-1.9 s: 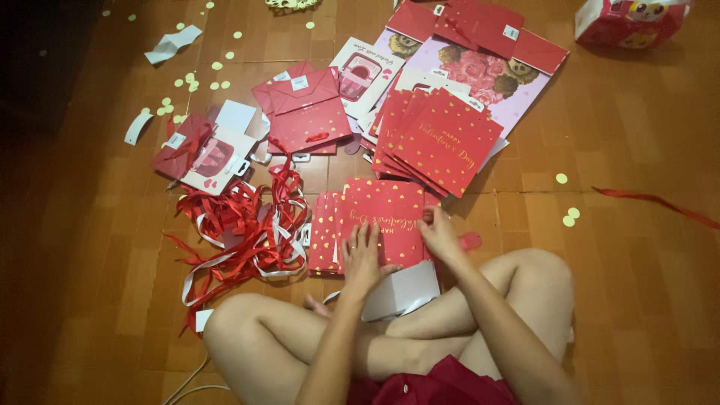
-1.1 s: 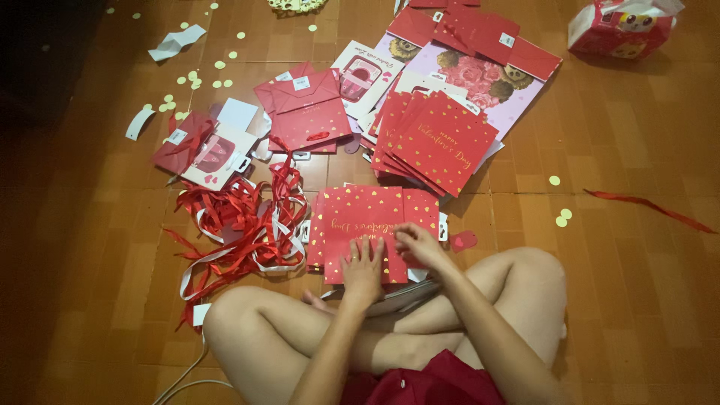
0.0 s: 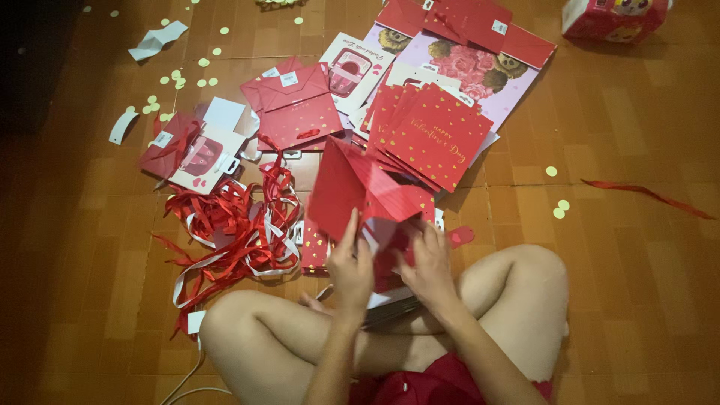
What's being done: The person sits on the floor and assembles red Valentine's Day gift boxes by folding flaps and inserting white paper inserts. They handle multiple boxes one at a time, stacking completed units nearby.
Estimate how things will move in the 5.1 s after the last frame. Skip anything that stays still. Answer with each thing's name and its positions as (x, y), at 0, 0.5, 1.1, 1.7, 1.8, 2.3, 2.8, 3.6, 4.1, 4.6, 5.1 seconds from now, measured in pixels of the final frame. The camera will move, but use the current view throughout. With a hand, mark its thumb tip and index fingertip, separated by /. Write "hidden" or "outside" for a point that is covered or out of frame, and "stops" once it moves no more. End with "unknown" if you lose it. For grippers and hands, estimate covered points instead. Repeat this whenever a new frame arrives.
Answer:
red Valentine's gift bag with gold hearts: (369, 208) (437, 249) (417, 237) (410, 222) (399, 217) (384, 211) (385, 222) (405, 223) (406, 222) (433, 239) (420, 230)
white cardboard insert: hidden hidden hidden hidden hidden hidden hidden (446, 286) (417, 226) hidden hidden
left hand: (362, 239)/(354, 210) (422, 300)/(391, 273) (415, 272)/(419, 245) (367, 232)/(368, 215) (365, 229)/(363, 224) (367, 246)/(365, 199) (353, 253)/(356, 199) (373, 252)/(381, 202) (370, 255)/(389, 202) (392, 261)/(419, 208) (373, 240)/(379, 192)
right hand: (399, 252)/(411, 226) (411, 236)/(415, 225) (398, 255)/(401, 246) (397, 269)/(397, 259) (415, 280)/(410, 268) (412, 296)/(420, 292) (396, 287)/(397, 249) (487, 264)/(476, 255) (473, 235)/(464, 228) (405, 247)/(392, 226) (393, 234)/(382, 215)

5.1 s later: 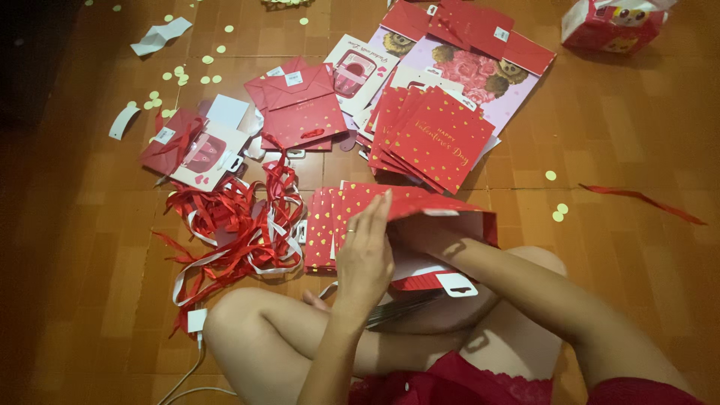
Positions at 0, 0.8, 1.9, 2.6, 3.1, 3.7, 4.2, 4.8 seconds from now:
red Valentine's gift bag with gold hearts: (422, 231) (449, 232) (440, 208) (431, 200) (399, 199) (407, 194) (419, 197) (400, 195)
left hand: (377, 240)/(385, 192) (382, 234)/(397, 188) (370, 222)/(351, 189) (385, 242)/(349, 187) (371, 232)/(347, 215) (357, 225)/(338, 204) (378, 237)/(372, 227) (372, 244)/(368, 225)
right hand: (394, 235)/(384, 216) (398, 243)/(393, 227) (395, 251)/(390, 238) (429, 226)/(427, 193) (405, 223)/(410, 205) (417, 210)/(417, 207) (436, 206)/(432, 192) (428, 211)/(428, 191)

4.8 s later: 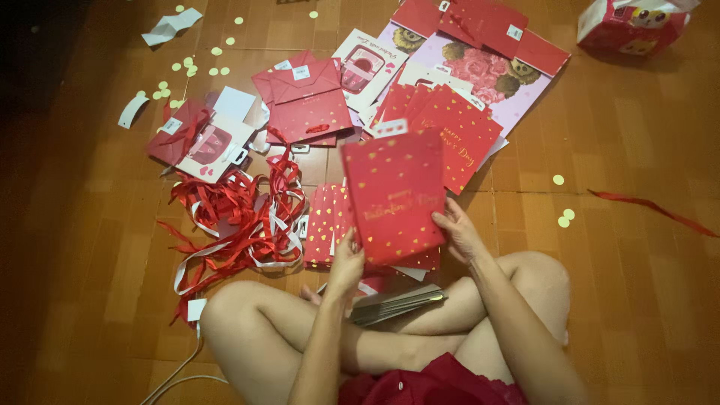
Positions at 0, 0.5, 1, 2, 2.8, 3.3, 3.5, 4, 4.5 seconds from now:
red Valentine's gift bag with gold hearts: (396, 197) (386, 201) (396, 199) (402, 201) (437, 123) stops
red Valentine's gift bag with gold hearts: (375, 222) (375, 222) (375, 222) (375, 222) (375, 222) (388, 225) (388, 226) (389, 230) (400, 250)
left hand: (373, 242)/(371, 223) (363, 236)/(360, 231) (346, 233)/(364, 248) (338, 232)/(355, 243) (389, 256)/(387, 246) (391, 257)/(388, 248) (391, 257)/(388, 248) (390, 254)/(388, 245) (370, 237)/(351, 213)
right hand: (431, 211)/(433, 191) (430, 203)/(424, 196) (420, 244)/(414, 212) (430, 220)/(427, 205) (416, 208)/(416, 193) (430, 216)/(440, 201) (429, 218)/(435, 204) (415, 223)/(416, 216) (432, 255)/(418, 239)

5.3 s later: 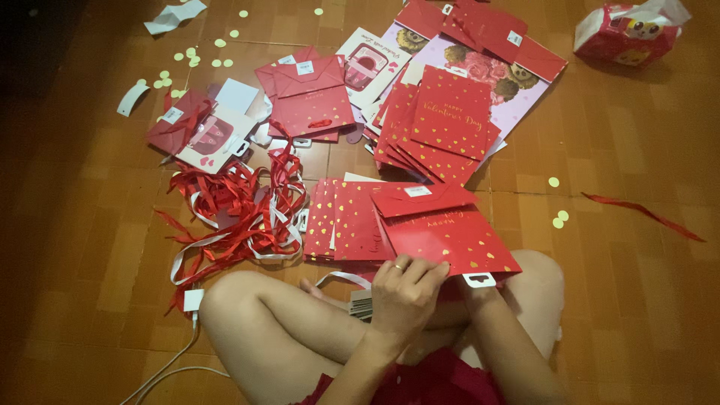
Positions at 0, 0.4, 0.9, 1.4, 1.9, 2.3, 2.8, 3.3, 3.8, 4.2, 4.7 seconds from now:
red Valentine's gift bag with gold hearts: (442, 234) (413, 238) (405, 239) (403, 246) (400, 240) (397, 236) (408, 235) (426, 228) (420, 229) (418, 232) (418, 235)
white cardboard insert: hidden hidden hidden hidden hidden (427, 332) (415, 237) hidden hidden hidden hidden
left hand: (440, 272)/(444, 265) (396, 246)/(406, 230) (366, 225)/(374, 206) (359, 233)/(373, 212) (358, 230)/(367, 210) (358, 222)/(366, 205) (366, 230)/(379, 212) (405, 227)/(410, 219) (382, 218)/(384, 205) (392, 220)/(394, 209) (397, 214)/(398, 204)
right hand: (425, 241)/(428, 239) (401, 244)/(401, 239) (426, 292)/(421, 289) (393, 282)/(387, 271) (404, 266)/(388, 253) (461, 306)/(445, 298) (457, 243)/(447, 228) (419, 236)/(413, 233) (409, 220)/(403, 216) (405, 222)/(398, 216) (399, 241)/(391, 234)

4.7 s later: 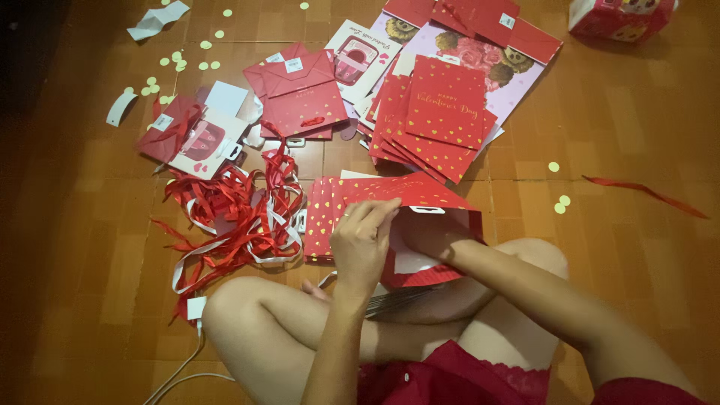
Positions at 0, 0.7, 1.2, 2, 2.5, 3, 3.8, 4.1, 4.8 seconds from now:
red Valentine's gift bag with gold hearts: (419, 228) (414, 234) (385, 218) (386, 218) (381, 220) (433, 120) (441, 115) stops
red Valentine's gift bag with gold hearts: (378, 200) (378, 200) (378, 200) (378, 200) (378, 200) (378, 200) (378, 200) (392, 211) (403, 213)
left hand: (396, 210)/(396, 199) (383, 214)/(385, 201) (339, 210)/(322, 185) (366, 236)/(345, 210) (356, 227)/(339, 210) (354, 218)/(345, 206) (371, 238)/(369, 226) (372, 238)/(370, 227) (357, 214)/(351, 201)
right hand: (400, 235)/(392, 228) (371, 240)/(361, 229) (446, 258)/(479, 176) (409, 228)/(411, 207) (412, 233)/(416, 219) (462, 176)/(482, 145) (423, 216)/(432, 200) (425, 212)/(436, 198) (417, 210)/(410, 205)

